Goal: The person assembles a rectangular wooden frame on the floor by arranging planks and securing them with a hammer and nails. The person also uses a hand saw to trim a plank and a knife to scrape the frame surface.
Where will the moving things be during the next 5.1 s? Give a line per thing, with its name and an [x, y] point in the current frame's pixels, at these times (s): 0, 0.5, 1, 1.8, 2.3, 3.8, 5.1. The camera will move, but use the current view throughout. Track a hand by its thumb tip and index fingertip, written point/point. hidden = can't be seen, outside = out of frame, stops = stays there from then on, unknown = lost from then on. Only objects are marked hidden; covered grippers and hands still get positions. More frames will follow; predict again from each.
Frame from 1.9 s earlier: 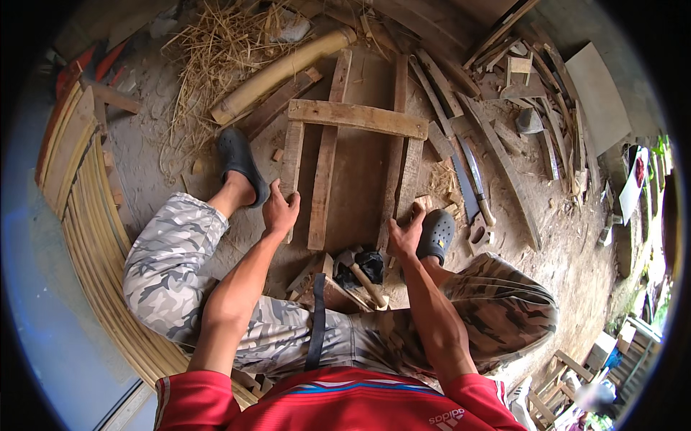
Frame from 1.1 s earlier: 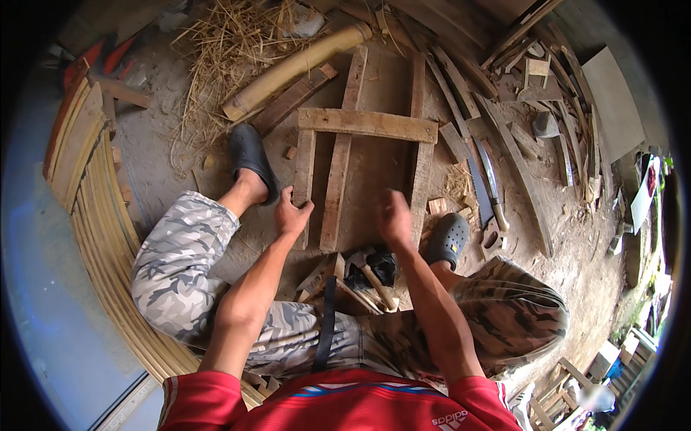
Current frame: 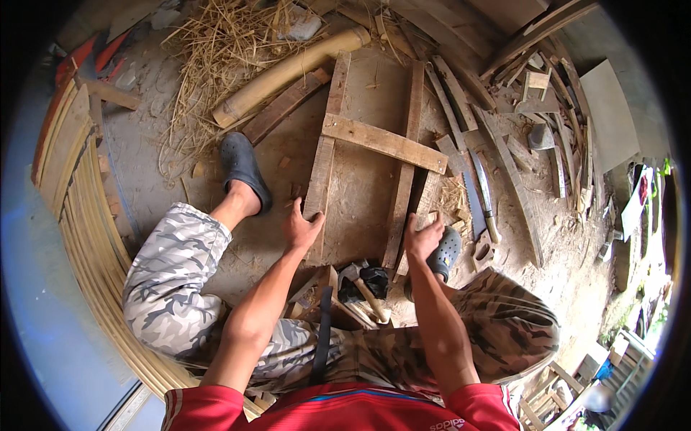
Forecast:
U-shaped wooden frame: [385, 142] [384, 134] [355, 133] [358, 137] [353, 137] [350, 144] [375, 155]
long light-brown wooden plank: [328, 159] [328, 159] [328, 159] [328, 159] [328, 159] [328, 159] [355, 168]
left hand: [321, 212]/[299, 196] [322, 219]/[305, 222] [302, 223]/[290, 226] [299, 220]/[283, 220] [298, 218]/[279, 211] [401, 197]/[394, 197] [322, 219]/[292, 207]
right hand: [413, 216]/[441, 212] [410, 232]/[417, 227] [395, 229]/[406, 222] [389, 233]/[419, 214] [384, 228]/[412, 215] [406, 209]/[401, 201] [354, 232]/[365, 216]

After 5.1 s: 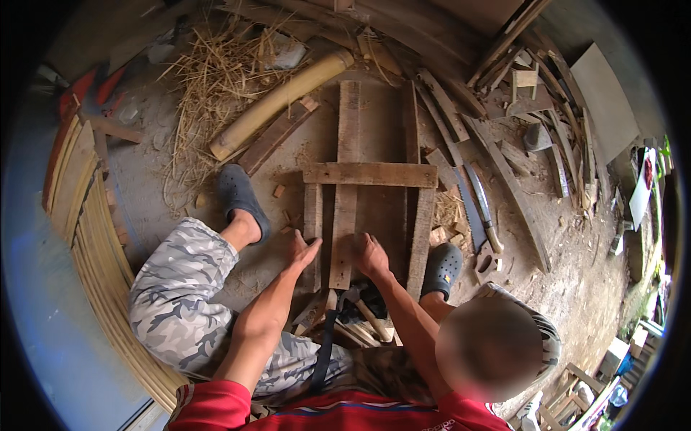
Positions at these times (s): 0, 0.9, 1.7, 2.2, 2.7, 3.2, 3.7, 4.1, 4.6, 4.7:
U-shaped wooden frame: [369, 175] [378, 166] [383, 165] [373, 167] [367, 172] [373, 174] [369, 176] [371, 180] [369, 172] [373, 172]
long light-brown wooden plank: [347, 189] [331, 186] [327, 191] stops
long dark-brown wooden plank: [412, 189] [412, 189] [412, 189] [412, 189] [392, 192] [406, 194] [410, 194] [412, 197] [418, 193] [418, 193]
left hand: [322, 239]/[295, 230] [323, 232]/[311, 228] [333, 230]/[316, 232] [327, 232]/[309, 233] [397, 232]/[369, 216] [405, 236]/[383, 218] [408, 223]/[397, 215] [410, 244]/[399, 217] [314, 212]/[291, 203] [315, 216]/[290, 210]
right hand: [352, 250]/[363, 234] [323, 249]/[336, 232] [417, 231]/[441, 222] [418, 233]/[436, 221] [413, 241]/[429, 229] [416, 245]/[433, 229] [417, 248]/[434, 230] [418, 252]/[436, 234] [417, 238]/[434, 222] [418, 238]/[435, 223]

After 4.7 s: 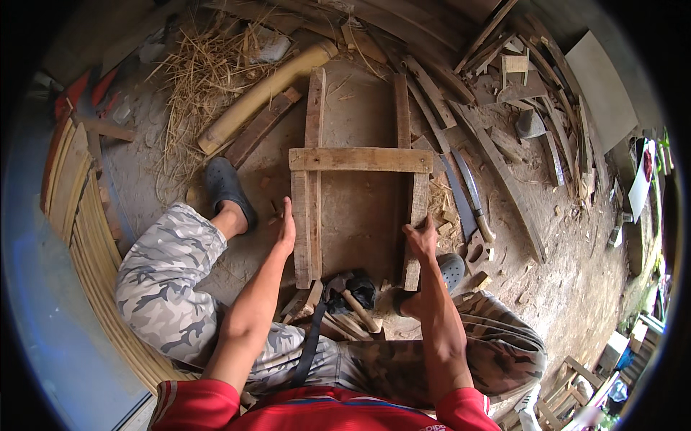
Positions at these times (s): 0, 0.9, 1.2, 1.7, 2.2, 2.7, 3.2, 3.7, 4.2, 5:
U-shaped wooden frame: [361, 159] [357, 155] [363, 156] [365, 159] [365, 150] [366, 151] [369, 147] [374, 152] stops
left hand: [302, 204]/[279, 199] [308, 224]/[284, 190] [309, 222]/[285, 194] [317, 223]/[299, 219] [319, 221]/[301, 219] [316, 230]/[298, 234] [321, 246]/[302, 247] [319, 250]/[300, 255] [295, 240]/[314, 245] [297, 249]/[309, 252]
right hand: [407, 226]/[425, 212] [403, 230]/[421, 216] [404, 232]/[429, 216] [406, 234]/[429, 218] [409, 228]/[430, 213] [407, 232]/[424, 227] [406, 260]/[416, 253] [408, 267]/[415, 257] [420, 254]/[415, 255] [419, 255]/[415, 256]

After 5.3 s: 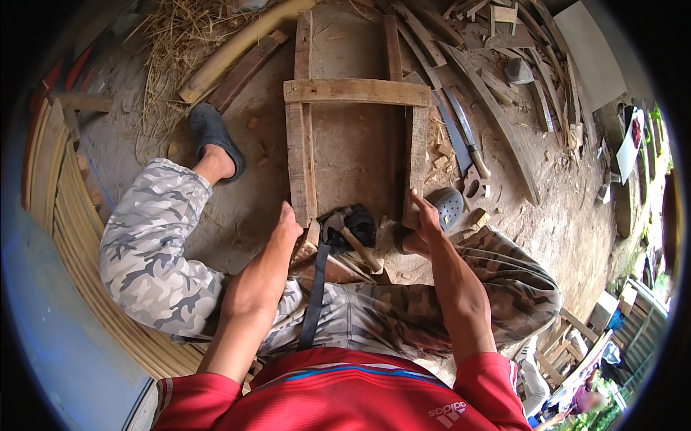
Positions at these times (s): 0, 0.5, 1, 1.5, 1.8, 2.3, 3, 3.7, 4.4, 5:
left hand: [281, 202]/[296, 202] [289, 181]/[284, 191] [298, 182]/[286, 192] [299, 181]/[289, 192] [300, 180]/[290, 190] [311, 184]/[294, 192] [313, 184]/[291, 200] [313, 181]/[292, 196] [315, 182]/[291, 197] [321, 200]/[284, 182]
right hand: [416, 191]/[408, 197] [429, 190]/[419, 204] [425, 187]/[416, 201] [427, 187]/[414, 199] [428, 189]/[415, 199] [429, 187]/[416, 196] [426, 189]/[414, 197] [425, 189]/[412, 198] [432, 187]/[423, 205] [403, 185]/[425, 179]

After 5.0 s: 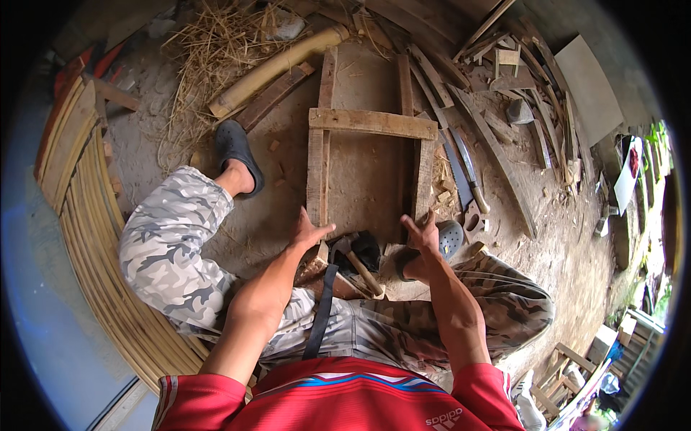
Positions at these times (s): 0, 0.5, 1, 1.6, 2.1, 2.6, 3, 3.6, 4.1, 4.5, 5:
left hand: [332, 225]/[298, 206] [327, 238]/[301, 207] [333, 222]/[305, 213] [298, 218]/[306, 224] [300, 218]/[306, 223] [301, 219]/[308, 225] [296, 204]/[304, 216] [330, 203]/[307, 203] [327, 202]/[309, 200] stops
right hand: [409, 218]/[430, 213] [410, 240]/[434, 215] [404, 233]/[424, 224] [429, 217]/[419, 223] [429, 217]/[420, 226] [430, 217]/[417, 225] [426, 215]/[422, 228] [421, 208]/[427, 214] [416, 207]/[433, 201] [416, 204]/[431, 199] [413, 205]/[426, 201]

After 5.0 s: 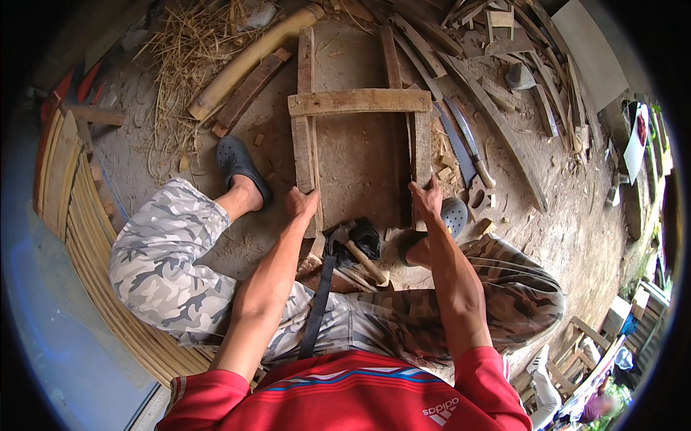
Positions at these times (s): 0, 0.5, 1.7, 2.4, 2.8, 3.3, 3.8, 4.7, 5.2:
U-shaped wooden frame: [360, 101] [359, 101] [362, 102] [359, 104] [366, 102] [379, 105] [375, 106] [366, 105] [364, 103]
left hand: [317, 190]/[301, 190] [317, 189]/[301, 190] [315, 192]/[301, 209] [297, 208]/[306, 223] [309, 160]/[296, 167] [340, 152]/[310, 142] [334, 151]/[305, 141] [331, 204]/[307, 207] [328, 214]/[323, 214]
right hand: [411, 184]/[426, 178] [412, 184]/[426, 174] [326, 215]/[328, 227] [316, 211]/[318, 227] [383, 171]/[403, 156] [421, 192]/[447, 177] [423, 193]/[445, 178] [413, 187]/[432, 176] [411, 185]/[428, 177]

